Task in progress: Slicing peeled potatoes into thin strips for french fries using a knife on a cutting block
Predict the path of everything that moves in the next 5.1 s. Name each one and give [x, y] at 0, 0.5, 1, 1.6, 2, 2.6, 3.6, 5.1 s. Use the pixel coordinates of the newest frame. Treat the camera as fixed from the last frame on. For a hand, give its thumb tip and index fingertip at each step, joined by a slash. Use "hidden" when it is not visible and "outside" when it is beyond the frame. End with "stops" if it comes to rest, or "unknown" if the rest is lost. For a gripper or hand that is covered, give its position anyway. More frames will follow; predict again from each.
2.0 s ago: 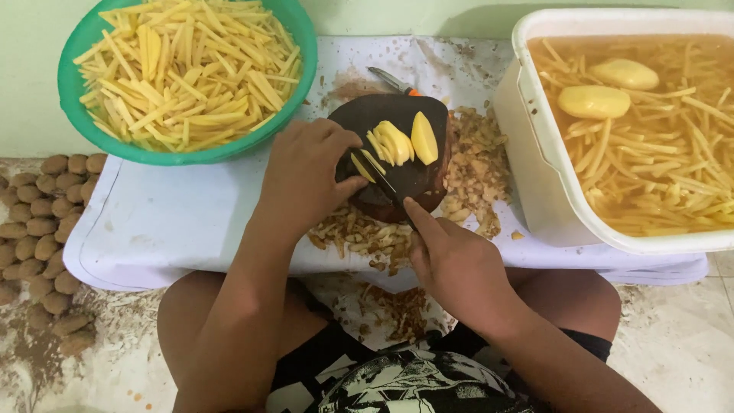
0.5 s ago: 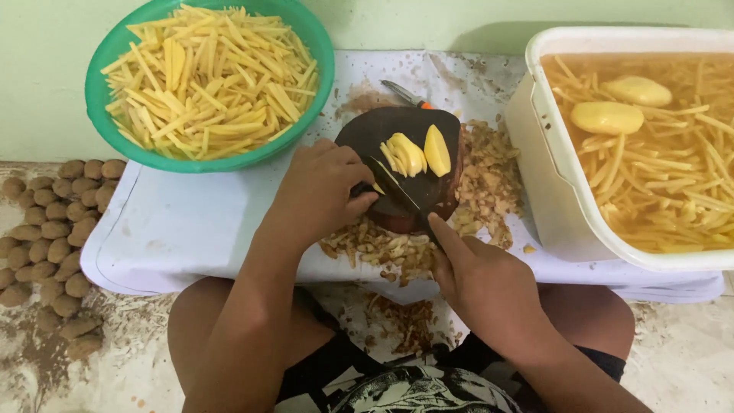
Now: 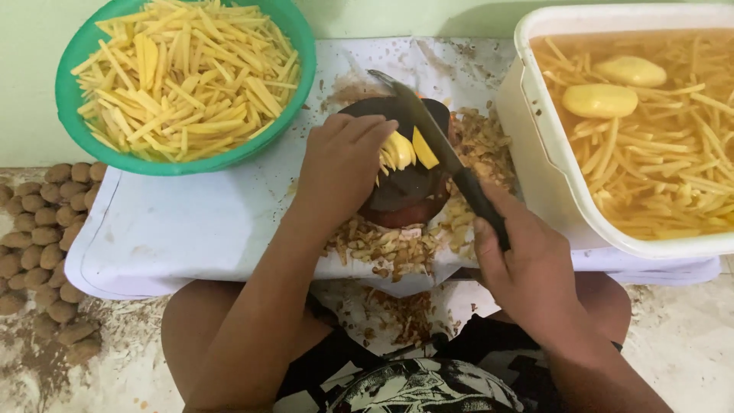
large black-handled knife: [456, 168] [457, 175] [415, 206] [404, 197] [407, 196] [413, 194] [434, 175] [392, 206]
broad peeled potato slice: [393, 150] [392, 147] [351, 169] [360, 159] [366, 157] [370, 159] [368, 166] [353, 168]
left hand: [375, 148]/[393, 122] [372, 154]/[379, 143] [345, 175]/[335, 171] [359, 177]/[349, 160] [362, 174]/[356, 149] [347, 173]/[350, 167] [360, 164]/[362, 164] [356, 185]/[346, 146]
right hand: [483, 230]/[487, 184] [484, 234]/[488, 190] [431, 239]/[423, 203] [422, 232]/[412, 196] [425, 229]/[417, 193] [434, 231]/[427, 194] [456, 225]/[455, 187] [407, 255]/[402, 204]

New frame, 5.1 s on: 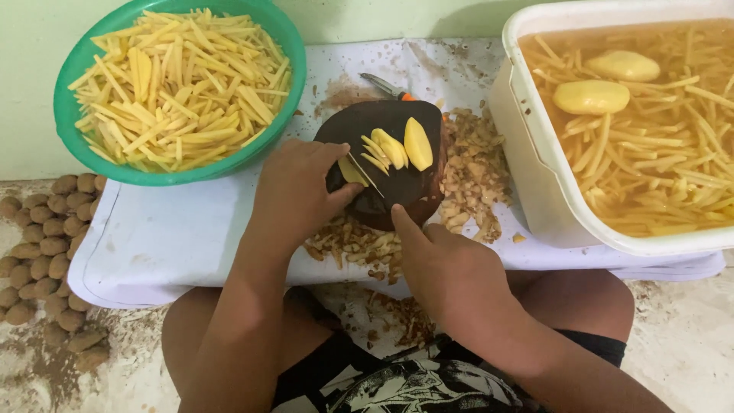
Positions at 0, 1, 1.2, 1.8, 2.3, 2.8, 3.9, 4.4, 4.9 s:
large black-handled knife: [391, 208] [390, 204] [393, 206] [388, 210] [386, 209] [383, 217] [388, 216] [386, 213] [393, 225]
right hand: [407, 256]/[401, 206] [409, 240]/[397, 200] [412, 243]/[399, 204] [405, 254]/[400, 210] [404, 252]/[399, 210] [401, 266]/[393, 216] [410, 261]/[407, 220] [399, 266]/[396, 215] [416, 279]/[413, 226]

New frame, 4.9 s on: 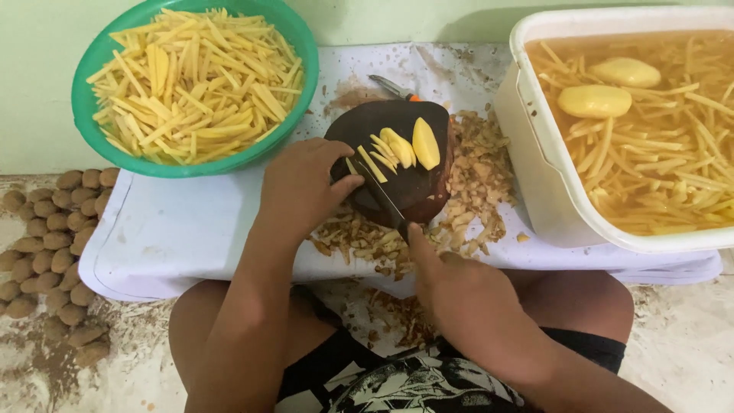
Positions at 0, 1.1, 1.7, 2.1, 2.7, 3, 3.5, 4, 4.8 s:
large black-handled knife: [400, 223] [433, 199] [489, 205] [505, 198] [498, 203] [492, 207] [411, 215] [411, 213] [404, 214]
broad peeled potato slice: [354, 166] [378, 155] [392, 168] [407, 162] [400, 162] stops
peeled potato slice: [396, 148] [396, 148] [396, 148] [396, 148] [402, 160] [401, 157] [355, 157] [353, 170] [356, 174]
left hand: [356, 179]/[347, 153] [380, 179]/[387, 157] [379, 163]/[396, 139] [380, 161]/[384, 150] [386, 163]/[396, 154] [387, 156]/[390, 147] [339, 157]/[339, 149] [339, 165]/[341, 169] [356, 192]/[346, 160]
right hand: [422, 276]/[420, 224] [466, 250]/[442, 208] [519, 266]/[517, 219] [536, 261]/[538, 220] [525, 262]/[524, 219] [515, 262]/[514, 222] [439, 263]/[432, 220] [437, 251]/[427, 219] [425, 252]/[417, 211]

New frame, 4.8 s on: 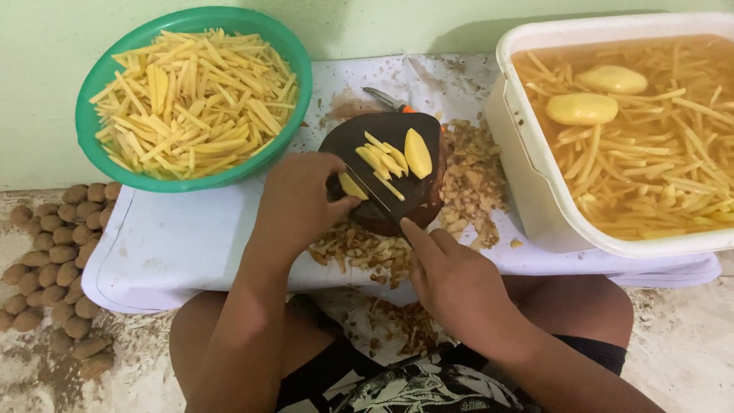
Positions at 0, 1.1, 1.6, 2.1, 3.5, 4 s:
large black-handled knife: [398, 223] [391, 210] [389, 218] [384, 220] [410, 204] [416, 198]
peeled potato slice: [351, 185] [354, 178] [355, 184] [353, 185] [366, 177] [364, 183]
left hand: [351, 202]/[341, 171] [358, 192]/[354, 158] [344, 200]/[346, 164] [340, 204]/[342, 169] [368, 194]/[366, 178] [371, 196]/[368, 173]
right hand: [420, 260]/[411, 220] [404, 247]/[396, 205] [408, 260]/[398, 216] [407, 260]/[388, 216] [435, 238]/[422, 203] [438, 232]/[431, 198]

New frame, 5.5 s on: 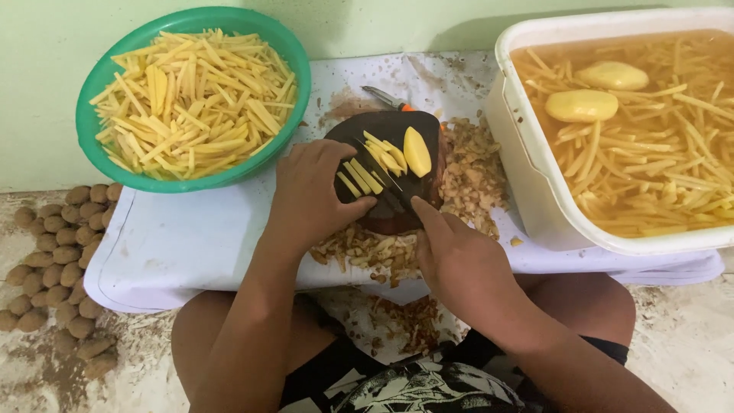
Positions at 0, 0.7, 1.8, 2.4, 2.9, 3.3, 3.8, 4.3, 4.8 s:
large black-handled knife: [409, 198] [401, 208] [402, 207] [400, 200] [408, 201] [454, 178] [481, 173] [484, 183] [413, 223]
peeled potato slice: [357, 179] [357, 179] [357, 179] [357, 179] [357, 179] [371, 175] stops
peeled potato slice: [396, 156] [396, 156] [396, 156] [396, 156] [396, 156] [396, 156] [396, 156] [400, 151] [347, 174]
left hand: [371, 201]/[355, 153] [369, 205]/[356, 149] [366, 201]/[351, 156] [364, 203]/[345, 171] [354, 200]/[340, 166] [358, 183]/[359, 172] [387, 141]/[394, 137] [390, 141]/[388, 144] [332, 175]/[332, 166]
right hand: [426, 234]/[415, 197] [418, 238]/[407, 203] [423, 241]/[404, 204] [417, 232]/[407, 195] [424, 234]/[415, 196] [470, 221]/[469, 184] [505, 217]/[507, 181] [509, 225]/[508, 193] [442, 266]/[436, 226]

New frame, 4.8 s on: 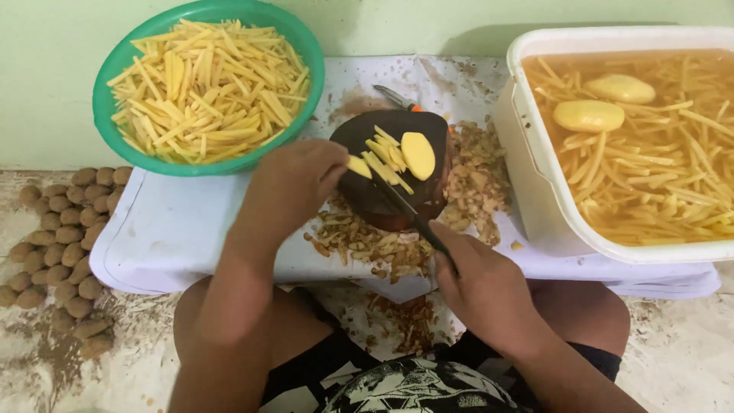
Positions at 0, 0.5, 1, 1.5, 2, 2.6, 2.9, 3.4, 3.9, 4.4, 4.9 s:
large black-handled knife: [416, 219] [409, 217] [406, 214] [404, 209] [400, 212] [394, 205] [404, 206] [400, 210] [399, 216] [410, 212] [404, 214]
peeled potato slice: [357, 166] [356, 179] [355, 177] [355, 177] [359, 181] [356, 177] [356, 178] [355, 178] [356, 180] stops
left hand: [340, 167]/[341, 159] [354, 198]/[346, 180] [360, 195]/[343, 171] [361, 196]/[349, 157] [363, 199]/[350, 163] [362, 190]/[345, 158] [358, 194]/[341, 150] [358, 197]/[351, 158] [357, 194]/[351, 162] [358, 195]/[352, 177] [355, 192]/[354, 183]
right hand: [443, 263]/[439, 224] [431, 255]/[427, 216] [431, 255]/[421, 214] [433, 249]/[418, 208] [423, 246]/[413, 212] [409, 237]/[401, 204] [424, 242]/[420, 204] [421, 250]/[413, 211] [421, 265]/[409, 215] [435, 254]/[428, 211] [429, 256]/[419, 212]

